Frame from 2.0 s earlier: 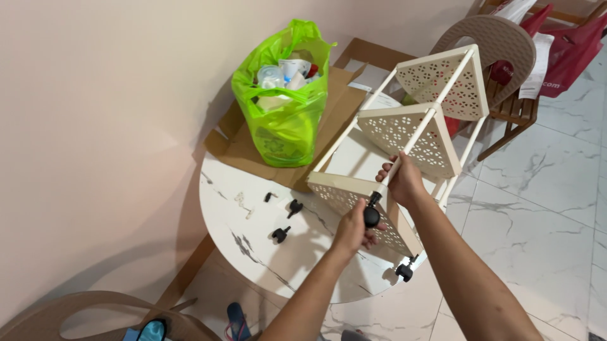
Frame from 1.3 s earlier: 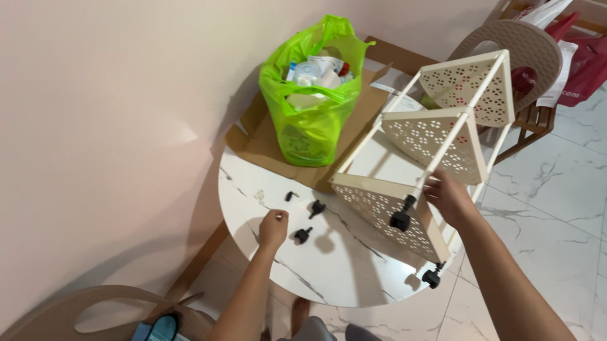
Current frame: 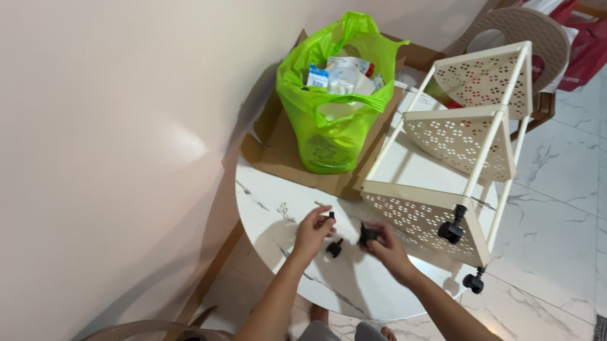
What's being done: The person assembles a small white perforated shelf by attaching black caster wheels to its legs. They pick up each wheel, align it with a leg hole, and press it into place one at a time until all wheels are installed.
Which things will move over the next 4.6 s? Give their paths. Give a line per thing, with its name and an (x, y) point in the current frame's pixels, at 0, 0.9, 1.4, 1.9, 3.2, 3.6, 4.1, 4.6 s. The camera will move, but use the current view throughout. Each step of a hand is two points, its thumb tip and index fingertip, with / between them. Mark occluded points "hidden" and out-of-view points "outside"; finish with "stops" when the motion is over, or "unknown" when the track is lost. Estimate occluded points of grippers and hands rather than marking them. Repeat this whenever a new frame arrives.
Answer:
white perforated three-tier shelf: (455, 152) (455, 152) (455, 152) (455, 152) (455, 152) (455, 152) (472, 149) (527, 141)
black caster wheel: (450, 231) (450, 231) (450, 231) (450, 231) (450, 231) (450, 231) (495, 256) (547, 284)
black caster wheel: (368, 236) (414, 295) (467, 318) (482, 332) (366, 259) (333, 258) (351, 251) (408, 234)
small black caster socket: (331, 217) (405, 263) (435, 299) (451, 314) (348, 256) (316, 255) (334, 248) (392, 220)
left hand: (332, 220)/(332, 210) (408, 269)/(404, 253) (436, 305)/(433, 287) (454, 324)/(453, 311) (333, 249)/(343, 247) (303, 245)/(311, 246) (323, 239)/(331, 237) (385, 207)/(392, 209)
right hand: (370, 241)/(368, 228) (423, 284)/(402, 283) (457, 318)/(453, 312) (478, 340)/(483, 330) (379, 135)/(383, 134) (390, 134)/(395, 143) (374, 146)/(369, 154) (453, 108)/(448, 119)

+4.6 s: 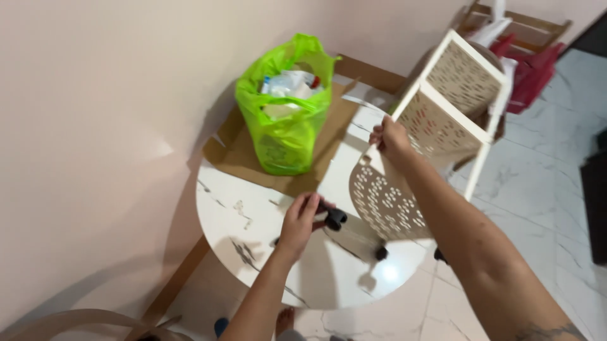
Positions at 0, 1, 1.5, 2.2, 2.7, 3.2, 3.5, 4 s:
white perforated three-tier shelf: (436, 142) (512, 206) (566, 225) outside outside outside (556, 128) (487, 149)
black caster wheel: (440, 255) outside outside outside outside (588, 305) (515, 278) (480, 275)
black caster wheel: (335, 219) (410, 235) hidden hidden (403, 237) (410, 256) (379, 261) (353, 246)
small black caster socket: (321, 206) (430, 221) (446, 236) (434, 231) (429, 222) (427, 238) (387, 249) hidden
left hand: (313, 193)/(322, 197) (428, 233)/(415, 220) (442, 249)/(422, 243) (437, 238)/(421, 238) (428, 230)/(425, 236) (369, 197)/(376, 195) (411, 170)/(402, 141) (397, 164)/(390, 121)
right hand: (387, 118)/(383, 127) (485, 151)/(474, 160) (515, 177)/(498, 184) (529, 178)/(511, 184) (525, 166)/(511, 175) (482, 177)/(472, 185) (405, 204)/(395, 213) (356, 200)/(353, 194)

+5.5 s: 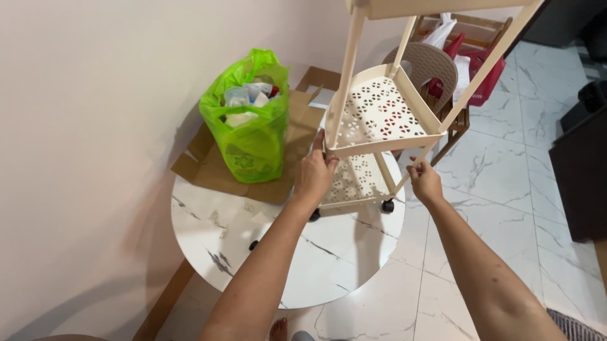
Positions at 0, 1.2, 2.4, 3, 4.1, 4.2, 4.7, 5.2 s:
white perforated three-tier shelf: (384, 118) (389, 121) (412, 128) (451, 168) (535, 296) (544, 303) (583, 325) outside
black caster wheel: (387, 206) (378, 205) hidden (369, 167) (391, 247) (391, 250) (403, 262) (418, 277)
black caster wheel: (314, 215) (312, 216) (337, 226) (365, 230) outside outside outside outside
black caster wheel: (253, 245) (242, 247) (219, 203) (250, 188) (579, 259) (588, 265) (570, 273) (510, 256)
small black caster socket: hidden hidden hidden (385, 229) outside outside outside outside
left hand: (336, 158)/(320, 128) (263, 254)/(257, 241) (248, 221)/(248, 212) (268, 204)/(279, 200) (555, 278)/(548, 259) (555, 280)/(551, 263) (513, 278)/(511, 261) (483, 265)/(473, 262)
right hand: (409, 168)/(414, 159) (320, 199)/(345, 188) (330, 192)/(338, 169) (388, 190)/(407, 175) (529, 327)/(548, 299) (527, 327)/(542, 298) (486, 323)/(500, 290) (475, 325)/(491, 287)

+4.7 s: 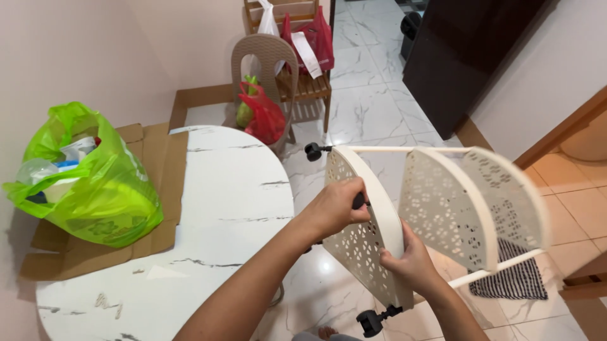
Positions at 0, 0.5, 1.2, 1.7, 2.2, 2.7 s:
white perforated three-tier shelf: (441, 213) (460, 203) (421, 226) (443, 204) (453, 170) (450, 135)
black caster wheel: (305, 240) (318, 246) (281, 274) (297, 256) hidden hidden
black caster wheel: (370, 322) (371, 324) outside (357, 340) (360, 307) hidden
black caster wheel: (358, 200) (339, 201) (339, 228) (324, 215) (320, 223) (329, 249)
small black caster socket: (393, 311) (395, 310) (387, 335) (380, 327) (379, 295) hidden
left hand: (369, 211)/(363, 197) (355, 209)/(352, 210) (345, 228)/(333, 219) (343, 222)/(336, 227) (346, 172)/(322, 167) (354, 111)/(349, 110)
right hand: (382, 252)/(384, 218) (373, 260)/(374, 221) (369, 273)/(370, 235) (362, 273)/(362, 233) (355, 257)/(359, 224) (368, 271)/(353, 235)

